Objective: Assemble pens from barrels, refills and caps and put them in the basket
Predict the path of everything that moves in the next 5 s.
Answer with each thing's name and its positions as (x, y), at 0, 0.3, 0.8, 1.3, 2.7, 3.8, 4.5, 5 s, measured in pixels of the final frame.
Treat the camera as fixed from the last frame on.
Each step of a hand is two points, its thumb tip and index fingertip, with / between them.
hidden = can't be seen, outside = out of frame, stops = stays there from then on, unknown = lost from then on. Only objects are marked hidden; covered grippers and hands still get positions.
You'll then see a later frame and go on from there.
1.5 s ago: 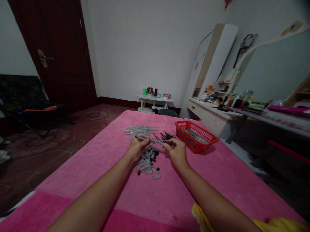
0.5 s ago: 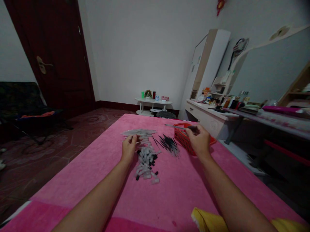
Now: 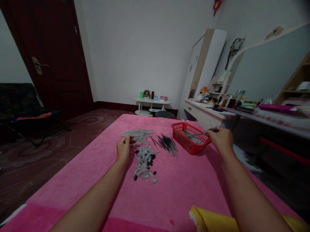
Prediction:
translucent pen with black tip: (204, 133) (207, 133) (207, 134) (205, 133) (188, 132) hidden hidden hidden
left hand: (131, 135)/(133, 137) (130, 135)/(133, 137) (131, 135)/(133, 138) (131, 135)/(134, 138) (135, 145)/(137, 143) (136, 143)/(139, 139) (138, 143)/(140, 140) (136, 141)/(138, 138)
right hand: (208, 131)/(209, 133) (212, 131)/(213, 131) (211, 132)/(213, 133) (208, 131)/(209, 132) (186, 132)/(185, 131) (157, 168)/(152, 166) (156, 159)/(154, 157) (136, 176)/(139, 152)

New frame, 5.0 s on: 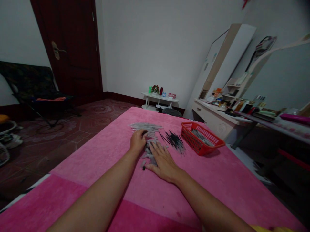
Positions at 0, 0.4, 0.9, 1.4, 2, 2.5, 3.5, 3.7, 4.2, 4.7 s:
translucent pen barrel: (144, 133) (143, 132) (140, 133) (143, 133) (144, 134) (147, 135) (140, 133) (141, 133) (138, 130) (149, 136)
black pen refill: hidden hidden hidden hidden hidden hidden (173, 143) (173, 143) (168, 145) (164, 142)
left hand: (146, 135)/(148, 132) (145, 133)/(147, 130) (142, 134)/(145, 131) (145, 135)/(148, 132) (144, 137)/(149, 134) (147, 138)/(151, 136) (141, 135)/(144, 131) (142, 134)/(145, 131) (140, 131)/(141, 127) (150, 138)/(154, 136)
right hand: (146, 167)/(149, 145) (150, 158)/(152, 142) (175, 147)/(179, 145) (178, 146)/(179, 146) (175, 143)/(171, 142) (171, 143)/(167, 143) (176, 146)/(174, 143) (174, 146)/(172, 143) (164, 148)/(163, 146) (165, 148)/(165, 147)

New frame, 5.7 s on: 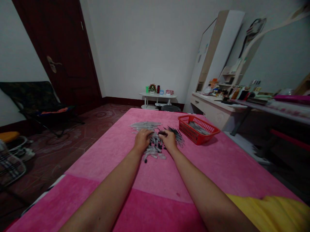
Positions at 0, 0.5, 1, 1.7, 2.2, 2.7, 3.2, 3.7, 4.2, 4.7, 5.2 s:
right hand: (160, 135)/(158, 133) (159, 136)/(157, 133) (159, 135)/(157, 134) (158, 134)/(158, 139) (158, 134)/(157, 135) (159, 133)/(158, 138) (158, 134)/(158, 137) (158, 133)/(159, 138) (158, 134)/(159, 136) (157, 135)/(159, 140) (157, 135)/(159, 142)

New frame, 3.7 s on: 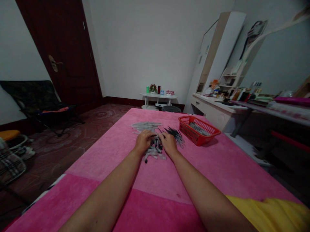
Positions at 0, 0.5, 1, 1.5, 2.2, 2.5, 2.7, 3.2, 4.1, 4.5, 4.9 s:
translucent pen barrel: (152, 134) (152, 135) (152, 135) (152, 135) (134, 126) (139, 129) (141, 131) (144, 132) (148, 133) (153, 135) (155, 131)
clear pen cap: hidden hidden hidden hidden (157, 148) (159, 141) (160, 137) (161, 137) (162, 137) (164, 140) (165, 135)
left hand: (153, 138)/(158, 135) (153, 137)/(157, 135) (153, 138)/(157, 137) (152, 139)/(158, 137) (138, 126)/(134, 124) (141, 126)/(138, 127) (144, 127)/(142, 128) (146, 128)/(142, 128) (149, 128)/(145, 131) (152, 132)/(148, 131) (150, 129)/(150, 129)
right hand: (159, 134)/(159, 138) (158, 134)/(160, 137) (157, 136)/(159, 141) (158, 135)/(160, 142) (157, 153)/(159, 149) unknown

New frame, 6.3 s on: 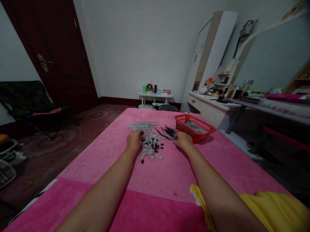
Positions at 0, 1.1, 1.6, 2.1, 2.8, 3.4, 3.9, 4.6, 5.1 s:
translucent pen barrel: (141, 134) (146, 135) (148, 135) (144, 133) (138, 130) (150, 134) stops
black pen refill: (170, 139) (161, 136) (158, 136) hidden hidden hidden hidden hidden hidden
small black pen tip: (142, 161) (142, 161) (142, 161) (142, 161) (143, 156) (162, 136) (160, 138) (159, 135) hidden
left hand: (141, 137)/(144, 133) (142, 139)/(150, 134) (144, 140)/(151, 135) unknown
right hand: (175, 142)/(176, 140) (169, 137)/(165, 135) (167, 137)/(163, 134) (147, 143)/(145, 141) (148, 157)/(144, 156) (161, 137)/(161, 134) (160, 138)/(158, 135) (159, 137)/(158, 136) (159, 133)/(159, 139)

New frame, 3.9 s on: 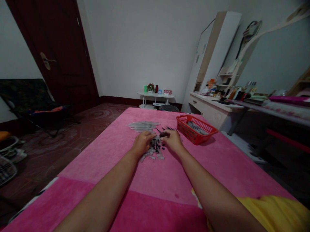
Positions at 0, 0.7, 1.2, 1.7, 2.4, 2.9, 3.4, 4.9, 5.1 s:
translucent pen barrel: (153, 137) (152, 136) (152, 136) (152, 136) (152, 136) (152, 136) (152, 136) (137, 130) (138, 131)
left hand: (150, 139)/(157, 135) (149, 140)/(157, 136) (150, 138)/(157, 135) (150, 138)/(157, 135) (150, 138)/(157, 135) (151, 138)/(157, 135) (151, 138)/(157, 135) (142, 127)/(140, 128) (143, 127)/(141, 128)
right hand: (161, 138)/(159, 136) (161, 137)/(159, 137) (160, 134)/(161, 140) (159, 135)/(160, 138) (159, 135)/(160, 139) stops

